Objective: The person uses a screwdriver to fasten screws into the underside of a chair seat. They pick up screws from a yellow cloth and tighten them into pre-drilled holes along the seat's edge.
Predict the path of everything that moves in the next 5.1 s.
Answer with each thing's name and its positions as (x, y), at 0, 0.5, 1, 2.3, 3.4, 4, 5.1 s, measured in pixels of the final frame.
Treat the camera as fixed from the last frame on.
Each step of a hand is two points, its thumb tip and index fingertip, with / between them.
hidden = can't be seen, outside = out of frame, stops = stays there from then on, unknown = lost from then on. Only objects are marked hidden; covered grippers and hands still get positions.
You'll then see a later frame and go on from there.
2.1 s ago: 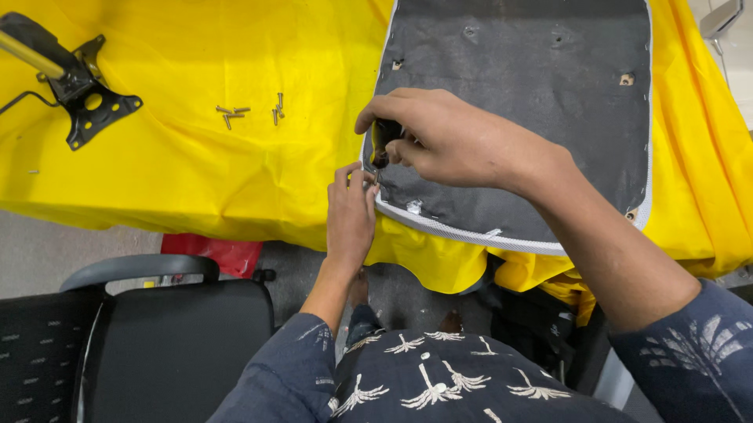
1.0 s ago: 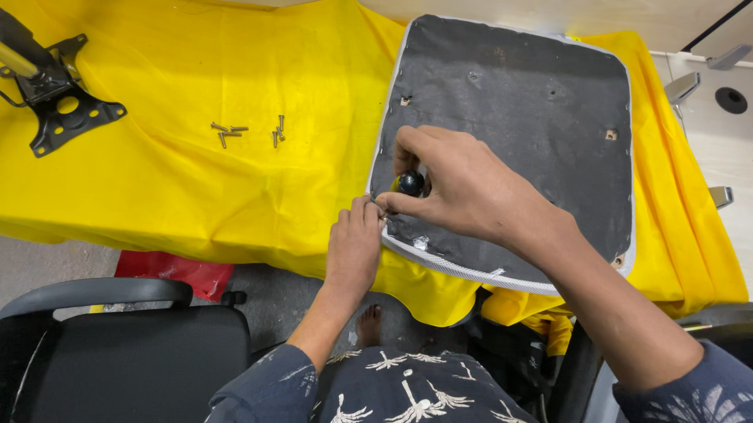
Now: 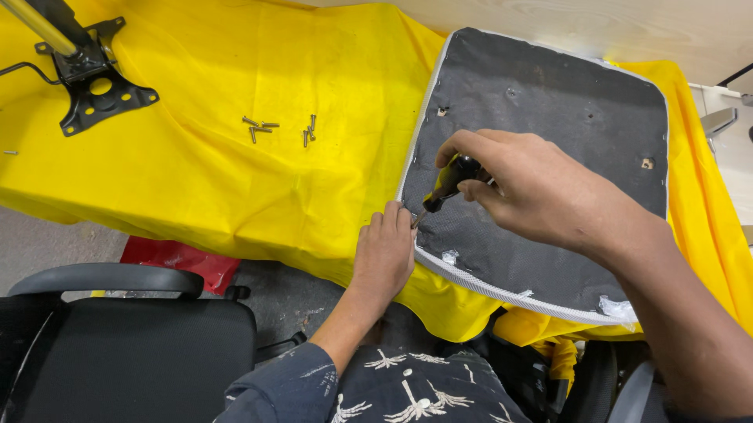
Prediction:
right hand: (461, 189)/(447, 165) (460, 194)/(445, 168) (471, 199)/(455, 165) (446, 201)/(432, 168) (443, 199)/(448, 168) (448, 208)/(431, 185) (462, 196)/(455, 171)

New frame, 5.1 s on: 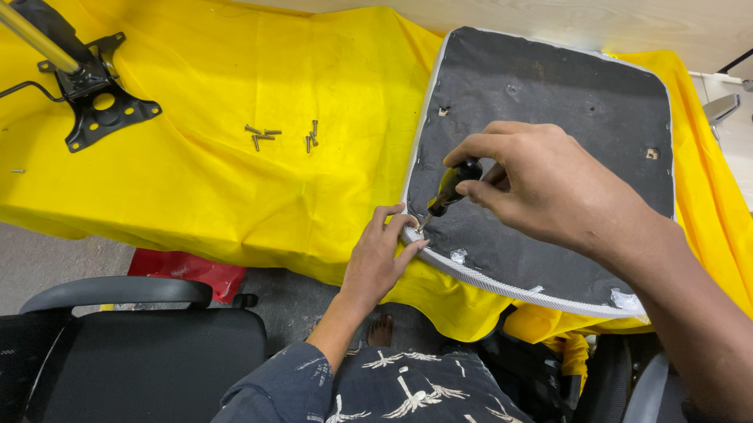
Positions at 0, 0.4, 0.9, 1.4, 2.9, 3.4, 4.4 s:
right hand: (463, 190)/(455, 165) (441, 178)/(441, 151) (444, 184)/(478, 173) (455, 187)/(476, 163) (429, 195)/(442, 162) (442, 188)/(479, 172) (435, 205)/(443, 179)

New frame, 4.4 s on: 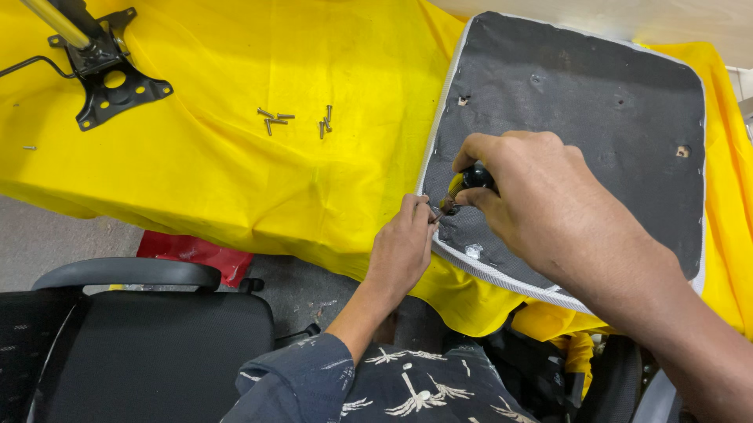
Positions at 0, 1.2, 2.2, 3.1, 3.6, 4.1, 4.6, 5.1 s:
black and yellow screwdriver: (458, 193) (456, 200) (457, 187) (454, 196) (453, 195) (452, 183) (463, 192) (457, 213)
right hand: (461, 200)/(469, 172) (468, 212)/(458, 183) (431, 195)/(477, 176) (461, 208)/(470, 174) (455, 217)/(458, 183) (446, 189)/(445, 156) (490, 199)/(449, 165) (476, 236)/(446, 192)

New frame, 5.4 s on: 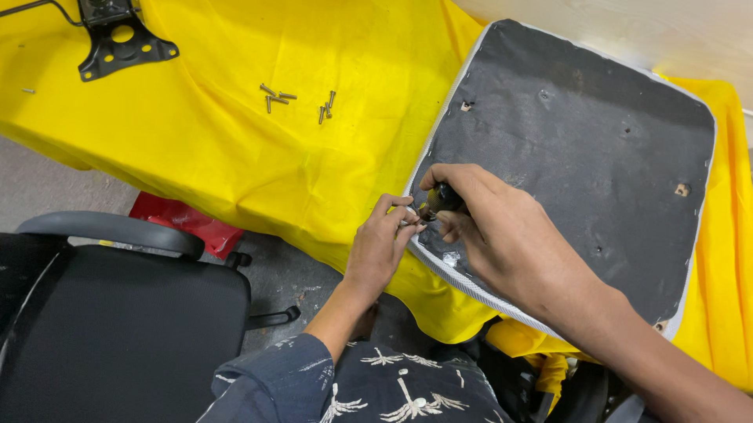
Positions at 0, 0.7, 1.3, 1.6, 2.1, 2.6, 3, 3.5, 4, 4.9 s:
black and yellow screwdriver: (435, 203) (452, 186) (428, 205) (424, 213) (427, 202) (426, 198) (426, 194) (421, 198) (440, 204) (420, 175)
silver screw: (419, 222) (412, 222) (413, 225) (413, 228) (414, 222) (411, 214) (412, 208) (414, 209) (416, 210) (406, 209)
left hand: (419, 226)/(412, 222) (416, 227)/(413, 220) (417, 227)/(413, 220) (424, 229)/(417, 203) (422, 225)/(413, 220) (420, 223)/(409, 218) (416, 224)/(408, 216) (411, 226)/(411, 209) (411, 229)/(413, 201) (350, 171)/(350, 190)
right hand: (448, 223)/(435, 179) (456, 169)/(483, 142) (454, 232)/(413, 174) (438, 238)/(419, 189) (441, 221)/(428, 176) (439, 219)/(427, 175) (436, 216)/(427, 173) (422, 219)/(411, 176) (422, 213)/(443, 169) (409, 197)/(411, 170)

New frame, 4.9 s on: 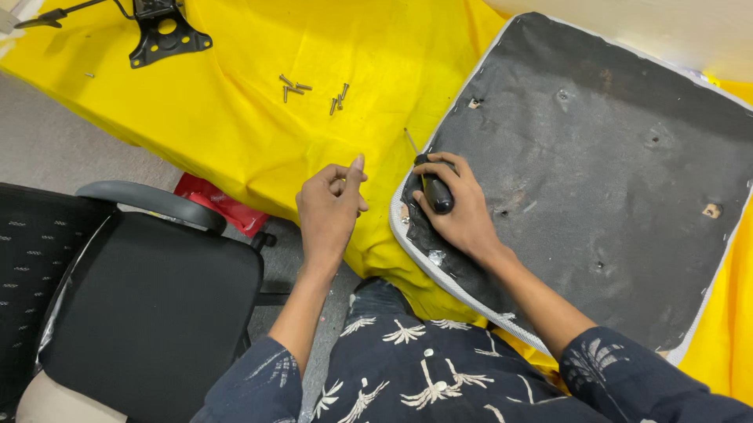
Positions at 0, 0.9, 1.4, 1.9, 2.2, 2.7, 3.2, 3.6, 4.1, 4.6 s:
black and yellow screwdriver: (428, 176) (441, 172) (449, 175) (444, 185) (419, 203) (390, 188) (404, 200) (403, 199) (393, 186) (388, 192)
silver screw: (333, 107) (333, 107) (333, 107) (333, 107) (333, 107) (333, 107) (333, 107) (351, 138) (325, 139) (339, 128)
left hand: (360, 171)/(361, 189) (287, 79)/(294, 92) outside outside (228, 31)/(233, 47) (338, 163)/(325, 172) (365, 171)/(354, 163) (360, 166)/(354, 160) (333, 163)/(329, 153) (347, 146)/(357, 145)
right hand: (417, 197)/(420, 171) (423, 176)/(435, 165) (432, 178)/(445, 167) (424, 195)/(439, 177) (401, 217)/(414, 192) (387, 228)/(380, 192) (387, 231)/(400, 212) (393, 226)/(397, 212) (386, 208)/(398, 184) (387, 198)/(380, 189)

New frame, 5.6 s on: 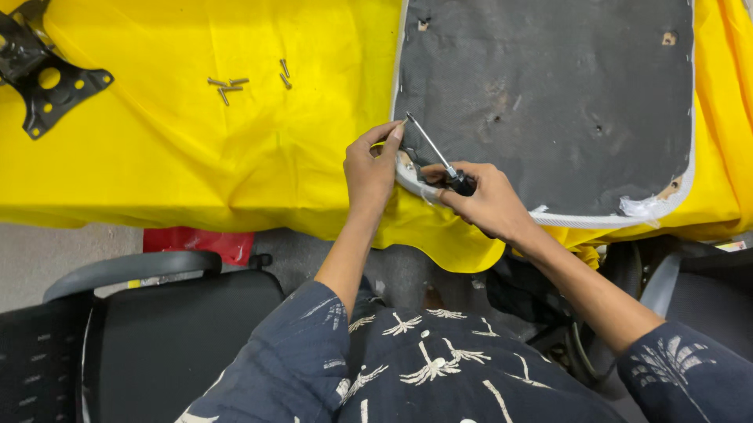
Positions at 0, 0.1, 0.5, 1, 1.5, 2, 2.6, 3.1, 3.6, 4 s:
black and yellow screwdriver: (452, 174) (464, 185) (480, 185) (476, 147) (497, 103) (493, 59) (495, 60) (493, 65) (493, 65) (493, 58)
silver screw: (404, 120) (427, 143) (438, 175) (460, 108) outside outside outside outside outside outside
left hand: (399, 130)/(398, 124) (406, 135)/(405, 128) (393, 140)/(392, 128) (429, 102)/(417, 101) (428, 57)/(421, 51) (433, 31)/(428, 20) (445, 35)/(449, 21) (444, 40)/(438, 23) (448, 47)/(431, 19) (440, 48)/(435, 26)
right hand: (433, 189)/(428, 178) (442, 198)/(451, 198) (470, 200)/(480, 178) (469, 178)/(483, 132) (487, 129)/(503, 84) (500, 72)/(503, 52) (503, 71)/(504, 54) (500, 78)/(500, 59) (500, 77)/(501, 58) (497, 74)/(501, 53)

